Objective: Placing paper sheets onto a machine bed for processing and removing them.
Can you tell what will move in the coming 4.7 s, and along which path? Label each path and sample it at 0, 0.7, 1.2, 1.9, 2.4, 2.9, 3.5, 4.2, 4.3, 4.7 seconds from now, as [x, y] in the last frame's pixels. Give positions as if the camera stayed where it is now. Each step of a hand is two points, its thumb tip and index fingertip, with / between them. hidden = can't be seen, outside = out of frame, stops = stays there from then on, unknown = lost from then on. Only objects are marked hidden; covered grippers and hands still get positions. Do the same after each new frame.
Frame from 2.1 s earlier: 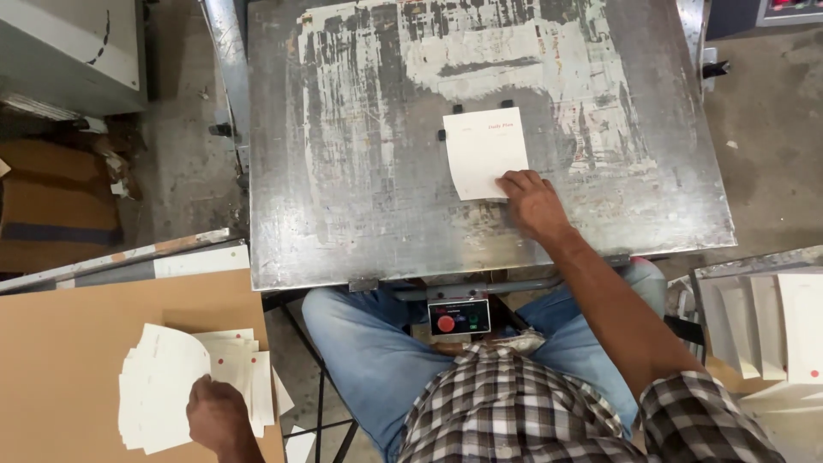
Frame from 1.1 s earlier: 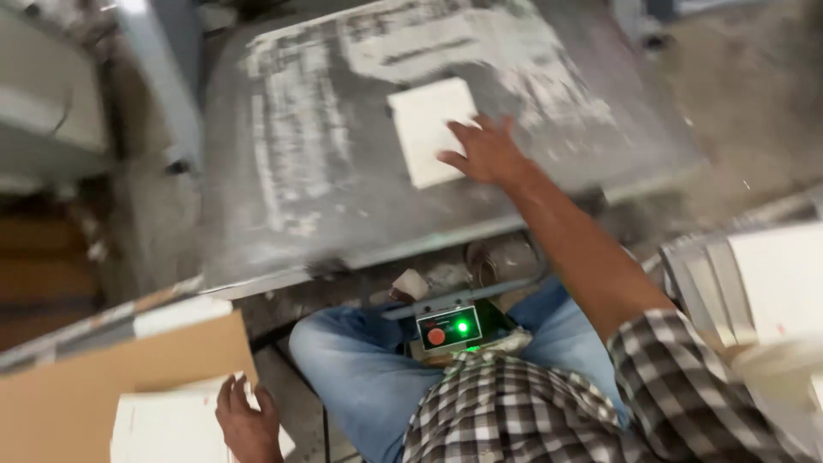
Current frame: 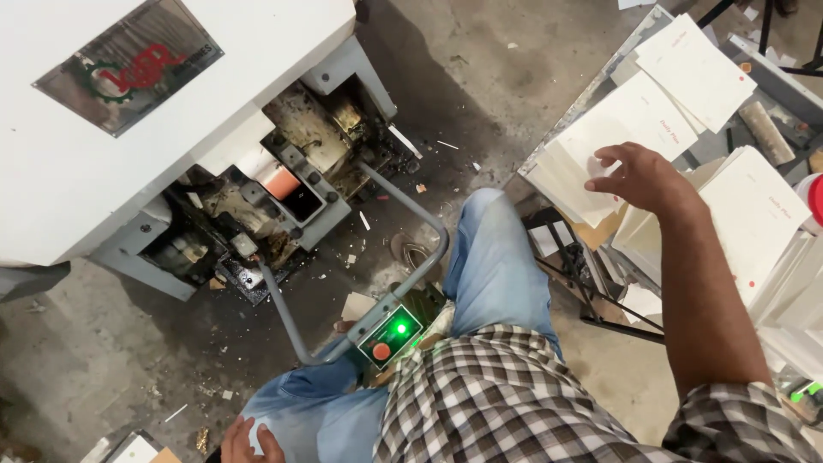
white printed paper sheet: hidden [157, 105] [289, 207] outside outside outside outside stops
white printed paper sheet: [628, 135] [614, 150] [501, 174] [324, 211] [304, 202] [308, 200] [248, 168] hidden hidden hidden
white printed paper sheet: hidden hidden [579, 187] [579, 187] [579, 187] [579, 187] [579, 187] [623, 131] stops
left hand: [260, 425]/[249, 420] [256, 236]/[245, 225] [333, 246]/[330, 235] outside outside outside outside [257, 416]/[250, 407] [262, 412]/[255, 402] [262, 419]/[255, 410]
right hand: [589, 188]/[601, 159] [622, 156]/[624, 162] [617, 130]/[614, 131] [378, 239]/[352, 226] [358, 222]/[336, 215] [360, 222]/[338, 214] [275, 200]/[269, 164] [558, 187]/[587, 152] [566, 190]/[595, 159] [576, 187]/[593, 157]

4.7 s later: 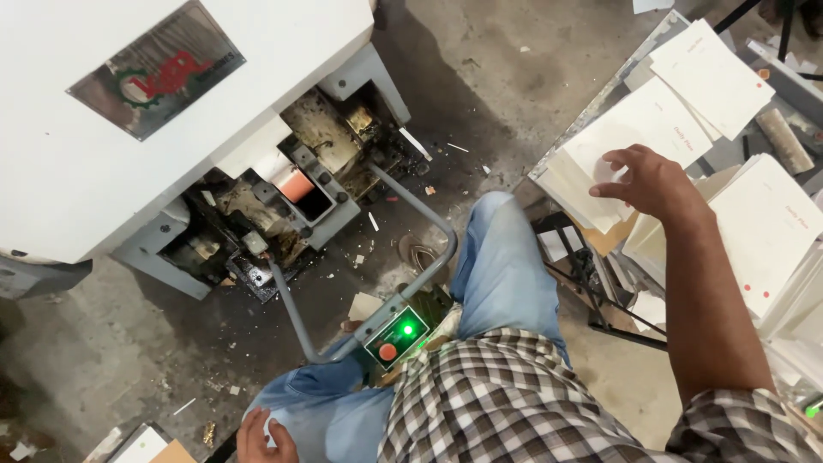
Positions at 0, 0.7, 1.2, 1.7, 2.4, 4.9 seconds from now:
white printed paper sheet: hidden [249, 158] [300, 198] [12, 422] outside hidden
white printed paper sheet: [638, 139] [636, 147] [492, 182] [335, 219] [295, 215] hidden
white printed paper sheet: hidden hidden [598, 192] [598, 192] [598, 192] [640, 135]
left hand: [271, 420]/[265, 411] [313, 230]/[301, 219] [329, 234]/[327, 221] outside/[4, 456] outside [237, 422]/[223, 414]
right hand: [591, 194]/[608, 164] [633, 185]/[629, 177] [650, 134]/[647, 125] [398, 236]/[372, 226] [359, 227]/[339, 221] [598, 189]/[610, 160]

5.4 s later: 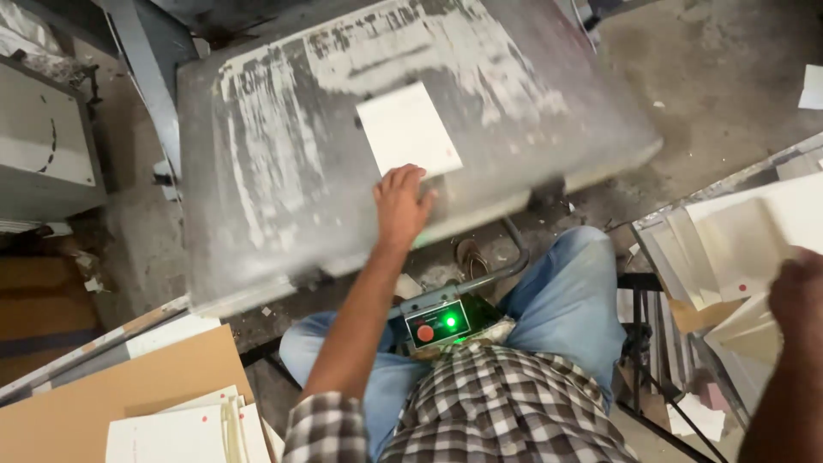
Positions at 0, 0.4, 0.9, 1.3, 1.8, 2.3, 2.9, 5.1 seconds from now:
white printed paper sheet: [409, 131] [414, 165] [147, 239] [155, 447] [160, 456] [157, 457] hidden [164, 446]
white printed paper sheet: [752, 238] [601, 214] [444, 188] [418, 170] [418, 170] [416, 177] hidden [408, 148]
white printed paper sheet: hidden [752, 254] [752, 254] [752, 254] [752, 254] [752, 254] [752, 254] [758, 134]
left hand: [432, 193]/[422, 172] [424, 208]/[427, 196] [157, 299]/[163, 279] [204, 457]/[200, 446] [225, 454]/[211, 443] [233, 423]/[208, 417] [279, 348]/[270, 339] [400, 177]/[404, 168]

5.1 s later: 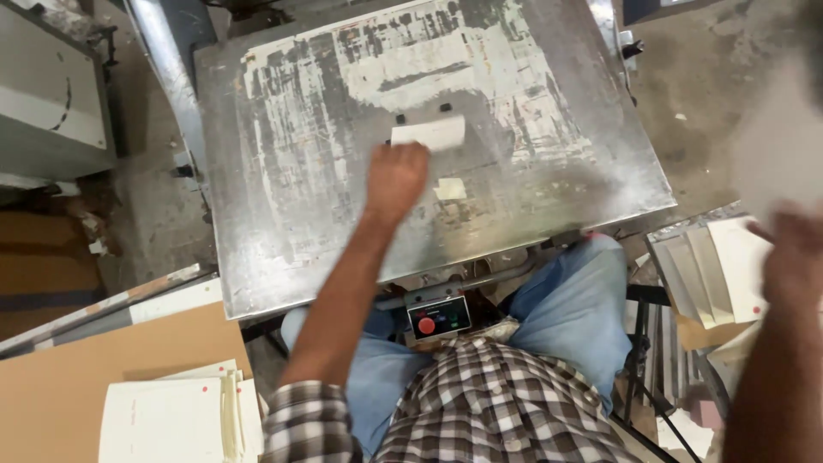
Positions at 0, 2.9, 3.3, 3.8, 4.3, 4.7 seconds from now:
white printed paper sheet: [428, 135] hidden hidden [179, 415] stops
white printed paper sheet: [784, 148] hidden hidden hidden [440, 159] [398, 165]
white printed paper sheet: [743, 270] [809, 248] [800, 240] [790, 243] [656, 183] [557, 138]
right hand: [751, 207]/[741, 217] [714, 274]/[764, 251] [725, 275]/[754, 249] [748, 290]/[747, 271] [765, 245]/[760, 244] [597, 197]/[591, 183]

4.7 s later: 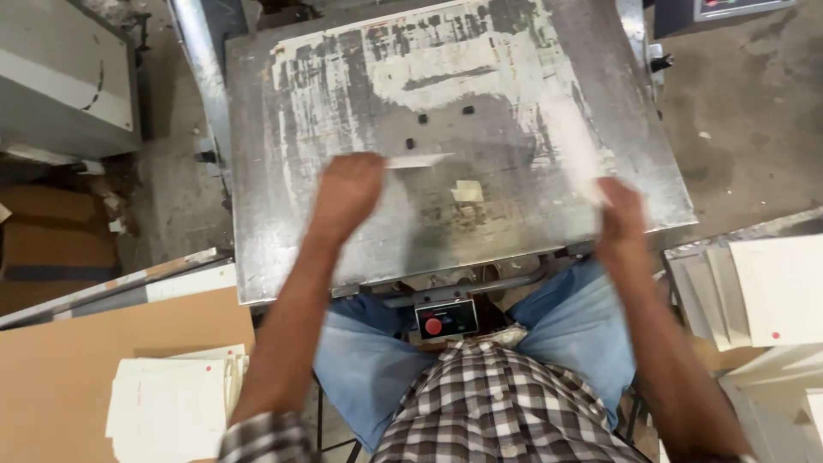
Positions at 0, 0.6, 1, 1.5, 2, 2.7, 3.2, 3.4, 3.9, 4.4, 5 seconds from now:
white printed paper sheet: [414, 161] [119, 402] [163, 412] [155, 414] [187, 398] stops
white printed paper sheet: [572, 144] [453, 161] [454, 162] [453, 168] [446, 110] hidden hidden hidden [448, 88] [455, 143] [110, 321]
white printed paper sheet: [782, 289] [782, 289] [782, 289] [782, 289] [782, 289] outside outside outside [788, 277] outside [471, 174]
left hand: [371, 176]/[375, 169] [158, 416]/[168, 422] [223, 405]/[215, 406] [239, 387]/[227, 382] [287, 347]/[275, 337] [333, 315]/[332, 305] [327, 320]/[326, 310] [340, 309]/[340, 297] [464, 166]/[460, 155] [447, 183]/[449, 174] [64, 380]/[79, 377]
right hand: [610, 206]/[605, 192] [483, 208]/[466, 191] [484, 205]/[467, 191] [453, 206]/[462, 176] [448, 151]/[455, 121] [716, 286]/[766, 272] [734, 296]/[765, 277] [736, 295]/[763, 276] [803, 303]/[795, 298] outside/[817, 247] [501, 222]/[484, 202]

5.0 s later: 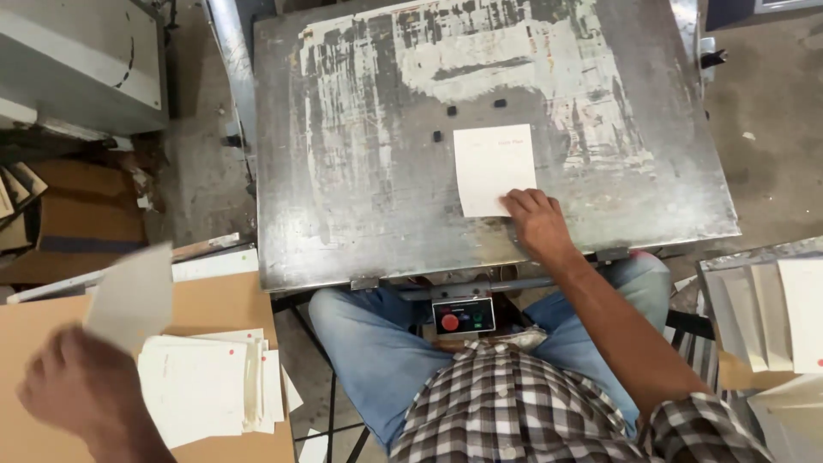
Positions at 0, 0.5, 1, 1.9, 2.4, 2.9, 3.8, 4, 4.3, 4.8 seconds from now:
white printed paper sheet: [131, 298] [191, 386] [192, 390] hidden hidden hidden [186, 384] [186, 384] [186, 384] hidden
white printed paper sheet: [495, 170] [481, 157] [482, 163] hidden hidden hidden [482, 149] [484, 138] [335, 149] [162, 375]
white printed paper sheet: [805, 314] [805, 314] [805, 314] [805, 314] outside outside outside outside [530, 177] [485, 159]
left hand: [88, 353]/[102, 350] [238, 382]/[237, 381] [250, 374]/[233, 370] unknown
right hand: [522, 220]/[505, 199] [512, 204]/[496, 187] [497, 216]/[495, 187] [659, 212]/[670, 202] [764, 309]/[819, 290] [766, 315]/[803, 292] unknown

